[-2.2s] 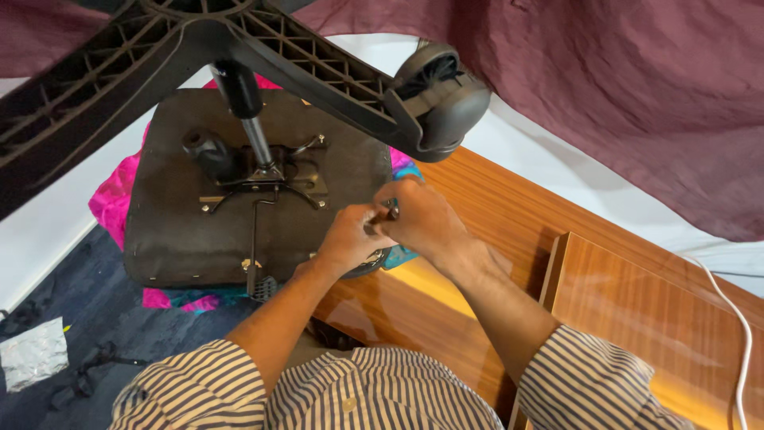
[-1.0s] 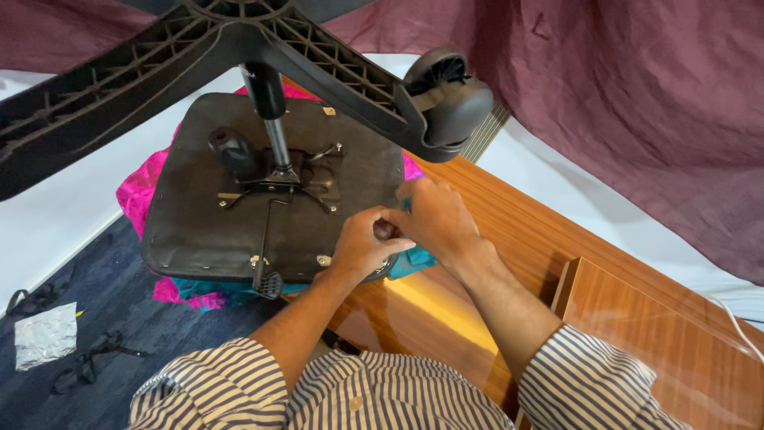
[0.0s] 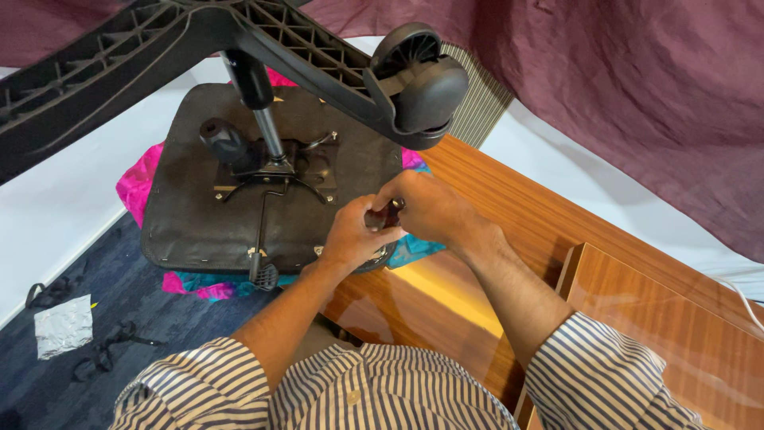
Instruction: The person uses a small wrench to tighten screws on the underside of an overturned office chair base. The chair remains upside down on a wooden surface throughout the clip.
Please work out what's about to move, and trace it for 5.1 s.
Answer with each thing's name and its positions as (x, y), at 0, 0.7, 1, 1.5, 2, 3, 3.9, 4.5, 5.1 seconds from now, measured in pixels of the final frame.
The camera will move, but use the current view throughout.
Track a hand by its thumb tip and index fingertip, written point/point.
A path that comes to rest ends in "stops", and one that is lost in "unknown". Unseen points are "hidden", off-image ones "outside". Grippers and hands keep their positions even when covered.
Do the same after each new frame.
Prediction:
left hand: (404, 230)/(392, 210) (401, 225)/(396, 205) (408, 232)/(399, 205) (402, 229)/(391, 197) (405, 227)/(398, 191) (408, 230)/(407, 204) (410, 234)/(400, 210) (404, 234)/(397, 222) (397, 231)/(384, 214)
right hand: (389, 211)/(371, 206) (382, 199)/(408, 197) (386, 198)/(407, 199) (389, 203)/(410, 199) (379, 205)/(382, 194) (392, 218)/(383, 206) (395, 212)/(402, 202) (382, 203)/(416, 218) (386, 211)/(394, 195)

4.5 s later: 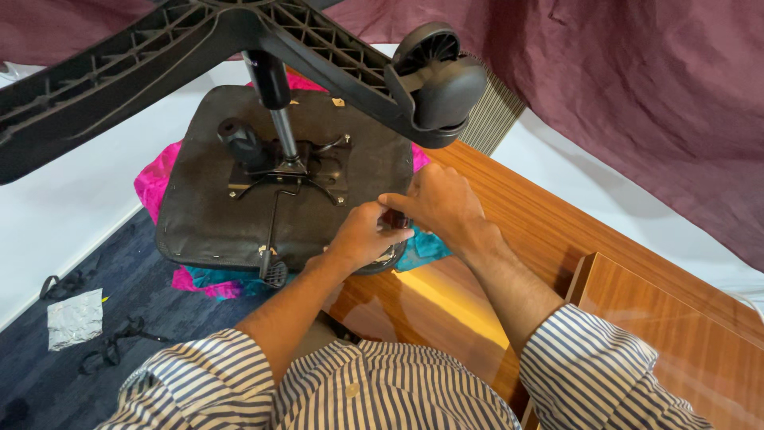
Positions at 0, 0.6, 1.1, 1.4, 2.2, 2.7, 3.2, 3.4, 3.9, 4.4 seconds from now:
left hand: (409, 236)/(402, 224) (402, 233)/(390, 216) (407, 240)/(399, 210) (402, 239)/(392, 218) (402, 243)/(389, 212) (410, 238)/(398, 224) (405, 234)/(397, 206) (403, 231)/(403, 198) (407, 241)/(403, 206) (405, 234)/(396, 211)
right hand: (387, 203)/(421, 220) (392, 212)/(400, 196) (390, 216)/(385, 208) (391, 216)/(399, 207) (388, 217)/(389, 204) (384, 203)/(392, 198) (392, 208)/(416, 203) (391, 222)/(375, 206) (389, 209)/(406, 203) (386, 205)/(412, 210)

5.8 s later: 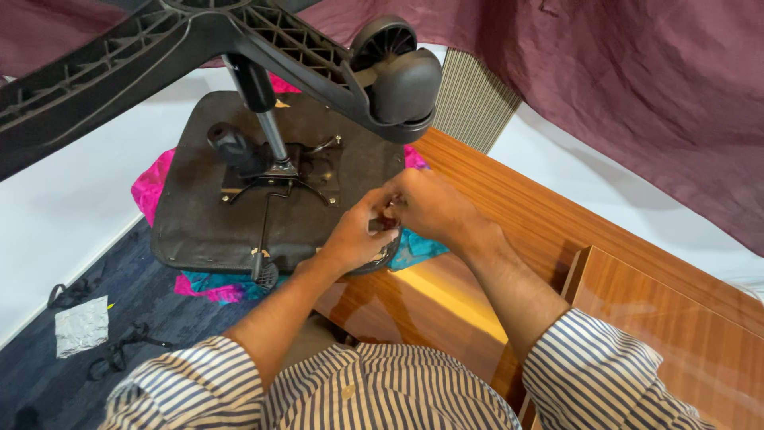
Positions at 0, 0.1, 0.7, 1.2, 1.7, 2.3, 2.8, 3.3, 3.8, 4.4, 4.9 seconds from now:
left hand: (400, 232)/(397, 190) (398, 240)/(394, 200) (397, 235)/(392, 218) stops
right hand: (386, 213)/(376, 206) (383, 213)/(395, 206) (372, 204)/(406, 212) (383, 219)/(380, 207) (389, 213)/(398, 210) (391, 217)/(382, 200) (384, 218)/(374, 202) (384, 215)/(392, 192) (384, 212)/(389, 208) (387, 211)/(395, 192) (391, 211)/(406, 203)

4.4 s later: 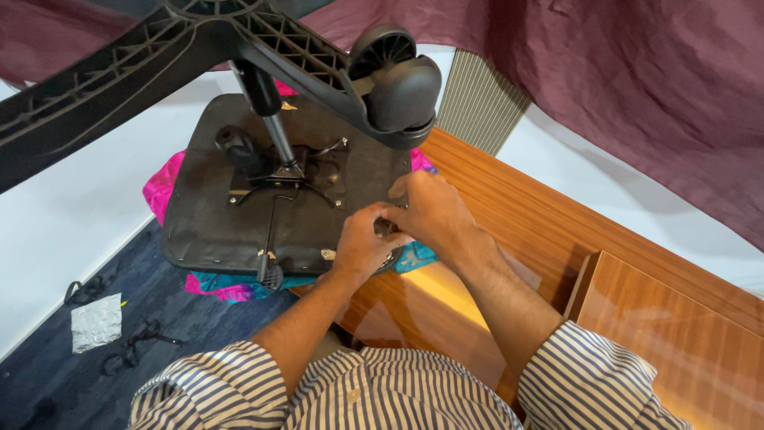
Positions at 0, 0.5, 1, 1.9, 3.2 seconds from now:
right hand: (391, 213)/(399, 194) (395, 213)/(410, 204) (399, 221)/(392, 211) (388, 217)/(409, 208) (385, 222)/(373, 209)

